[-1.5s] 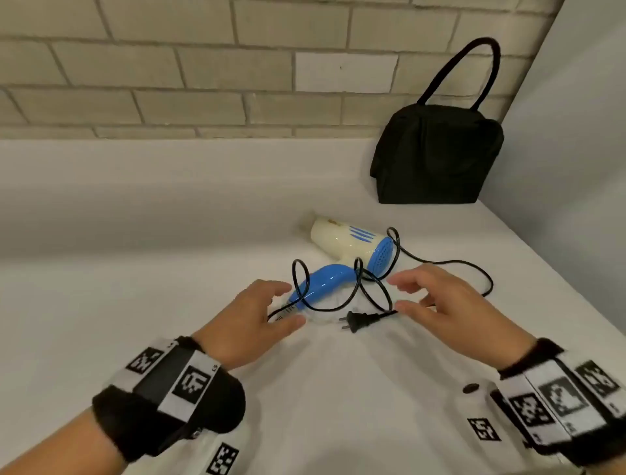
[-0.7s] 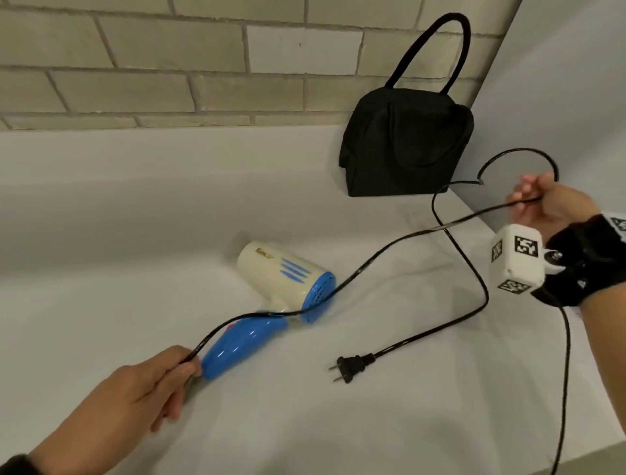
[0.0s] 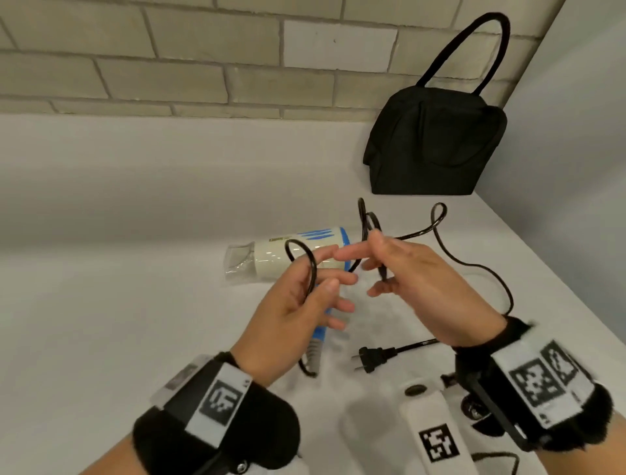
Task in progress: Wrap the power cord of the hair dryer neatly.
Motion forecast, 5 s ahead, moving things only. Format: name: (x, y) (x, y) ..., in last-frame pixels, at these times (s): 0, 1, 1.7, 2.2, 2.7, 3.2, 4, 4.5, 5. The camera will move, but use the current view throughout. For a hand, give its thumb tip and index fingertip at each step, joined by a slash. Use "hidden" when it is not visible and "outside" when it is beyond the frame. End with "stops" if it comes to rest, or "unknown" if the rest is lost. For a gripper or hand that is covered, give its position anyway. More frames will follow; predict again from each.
black power cord with plug: (377, 233) (383, 259) (361, 256) (370, 249) (386, 267) (383, 252) (347, 317) (355, 279) (343, 289)
left hand: (340, 278)/(350, 247) (295, 286)/(279, 214) (279, 277)/(278, 231) (330, 307)/(357, 321) (352, 307)/(366, 326) (302, 256)/(312, 283) (329, 260)/(338, 280) (340, 281)/(356, 326) (290, 257)/(294, 293)
right hand: (368, 227)/(330, 252) (445, 345)/(438, 344) (462, 255)/(465, 223) (285, 274)/(281, 277) (320, 271)/(331, 270) (314, 268)/(312, 240) (331, 327)/(317, 310) (323, 313)/(335, 300) (321, 261)/(327, 276)

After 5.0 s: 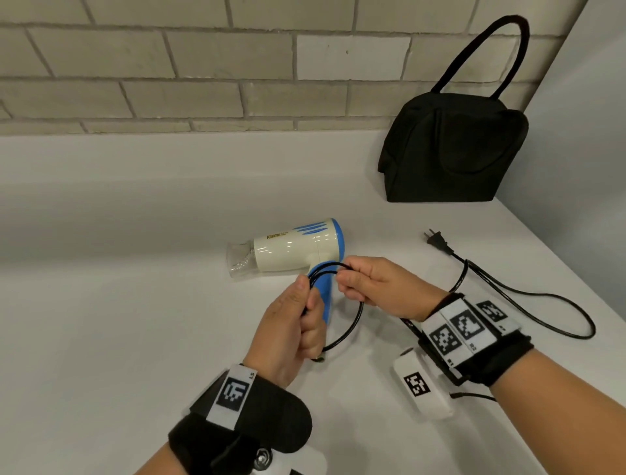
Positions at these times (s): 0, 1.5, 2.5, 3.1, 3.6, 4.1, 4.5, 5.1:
black power cord with plug: (357, 304) (330, 300) (328, 280) (303, 272) (323, 293) (347, 306) (329, 259) (297, 252)
left hand: (303, 272)/(307, 308) (245, 248)/(259, 283) (273, 254)/(293, 293) (320, 249)/(325, 293) (342, 273)/(341, 305) (363, 309)/(326, 343) (297, 279)/(259, 315) (250, 245)/(248, 301)
right hand: (334, 274)/(341, 290) (363, 348)/(357, 274) (311, 286)/(312, 295) (320, 314)/(325, 330) (324, 340)/(333, 314) (356, 285)/(333, 293) (348, 307)/(355, 292) (341, 306)/(323, 275)

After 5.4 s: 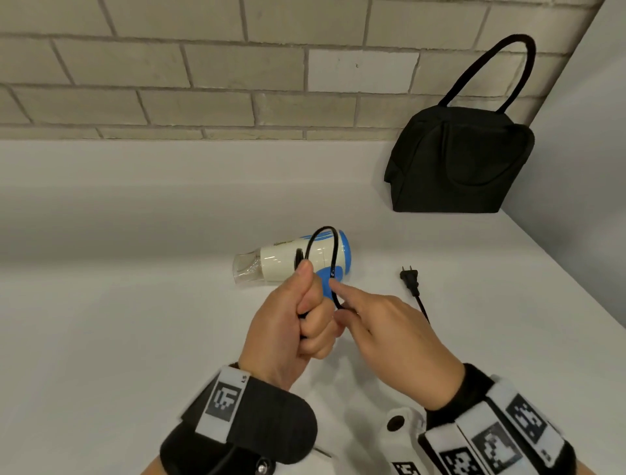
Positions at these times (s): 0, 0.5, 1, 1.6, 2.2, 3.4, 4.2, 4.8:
black power cord with plug: (328, 269) (314, 276) (316, 292) (314, 295) (323, 295) (334, 267) (319, 281) (332, 307)
left hand: (310, 252)/(296, 315) (342, 264)/(359, 309) (322, 251)/(340, 272) (305, 244)/(311, 262) (326, 266)/(346, 301) (349, 255)/(365, 299) (340, 277)/(331, 318) (282, 259)/(332, 295)
right hand: (336, 301)/(314, 265) (336, 331)/(330, 358) (324, 326)/(336, 338) (306, 349)/(320, 344) (329, 324)/(314, 305) (350, 341)/(337, 346) (373, 328)/(377, 289) (324, 262)/(344, 254)

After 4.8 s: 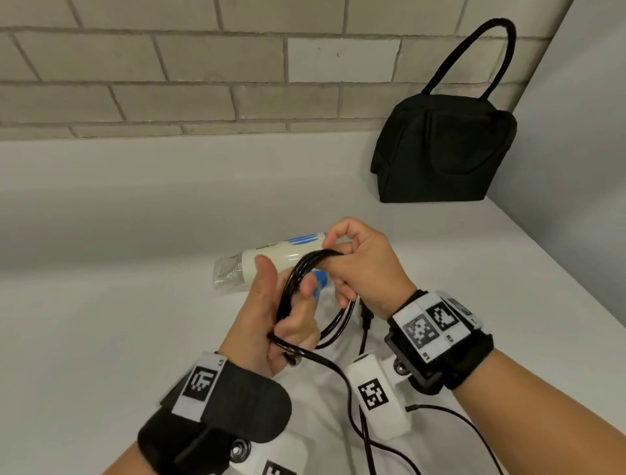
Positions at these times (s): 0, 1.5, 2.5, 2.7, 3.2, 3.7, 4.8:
black power cord with plug: (315, 304) (328, 322) (330, 313) (324, 309) (307, 302) (285, 282) (287, 255)
left hand: (255, 258)/(312, 291) (346, 306)/(307, 318) (320, 272)/(319, 307) (317, 265)/(322, 297) (273, 261)/(289, 283) (240, 243)/(259, 265) (297, 241)/(309, 247)
right hand: (307, 257)/(327, 248) (371, 317)/(375, 314) (339, 273)/(331, 287) (329, 267)/(329, 282) (376, 362)/(375, 323) (381, 331)/(372, 279) (335, 349)/(321, 362)

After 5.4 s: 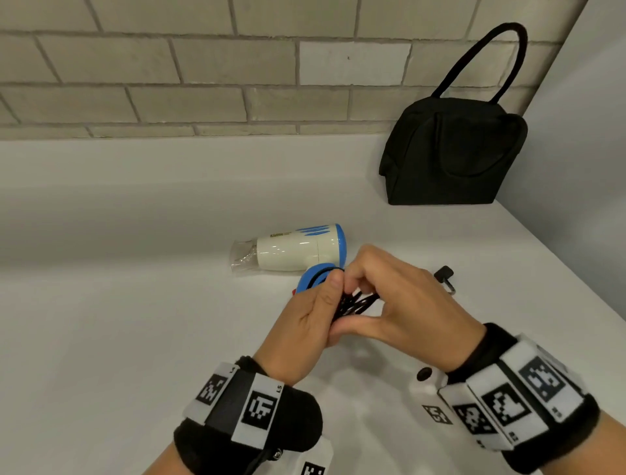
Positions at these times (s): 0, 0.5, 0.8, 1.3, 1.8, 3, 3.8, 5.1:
black power cord with plug: (347, 302) (346, 310) (339, 307) (305, 301) (310, 265) (346, 330) (343, 341) (319, 325)
left hand: (347, 266)/(346, 326) (350, 287)/(333, 334) (308, 262)/(308, 306) (257, 260)/(257, 300) (284, 231)/(290, 283) (334, 269)/(328, 338) (361, 330)/(343, 339) (319, 283)/(326, 273)
right hand: (322, 340)/(342, 292) (334, 306)/(345, 303) (327, 280)/(336, 286) (407, 270)/(398, 282) (371, 334)/(329, 284) (330, 299)/(326, 298) (327, 285)/(313, 281) (326, 336)/(320, 288)

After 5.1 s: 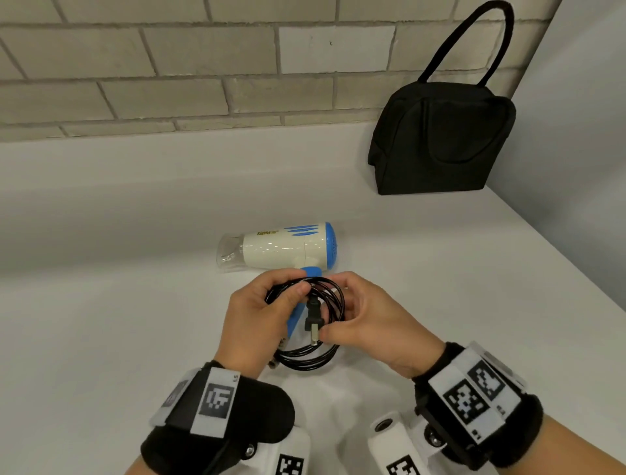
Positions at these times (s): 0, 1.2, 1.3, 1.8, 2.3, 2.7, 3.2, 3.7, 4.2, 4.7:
black power cord with plug: (307, 323) (335, 320) (334, 320) (334, 325) (350, 339) (340, 340) (339, 327) (323, 316) (331, 326) (339, 323)
left hand: (305, 279)/(312, 270) (302, 307)/(329, 296) (307, 314)/(333, 305) (310, 308)/(333, 296) (325, 318)/(343, 330) (314, 316)/(333, 312) (316, 305)/(345, 276) (315, 297)/(328, 302) (335, 301)/(353, 280) (332, 296)/(344, 270)
right hand: (315, 333)/(307, 285) (363, 305)/(364, 285) (355, 300)/(363, 282) (344, 307)/(344, 287) (353, 257)/(345, 236) (327, 277)/(336, 289) (343, 312)/(344, 284) (337, 302)/(319, 292) (333, 302)/(326, 297) (355, 298)/(347, 278)

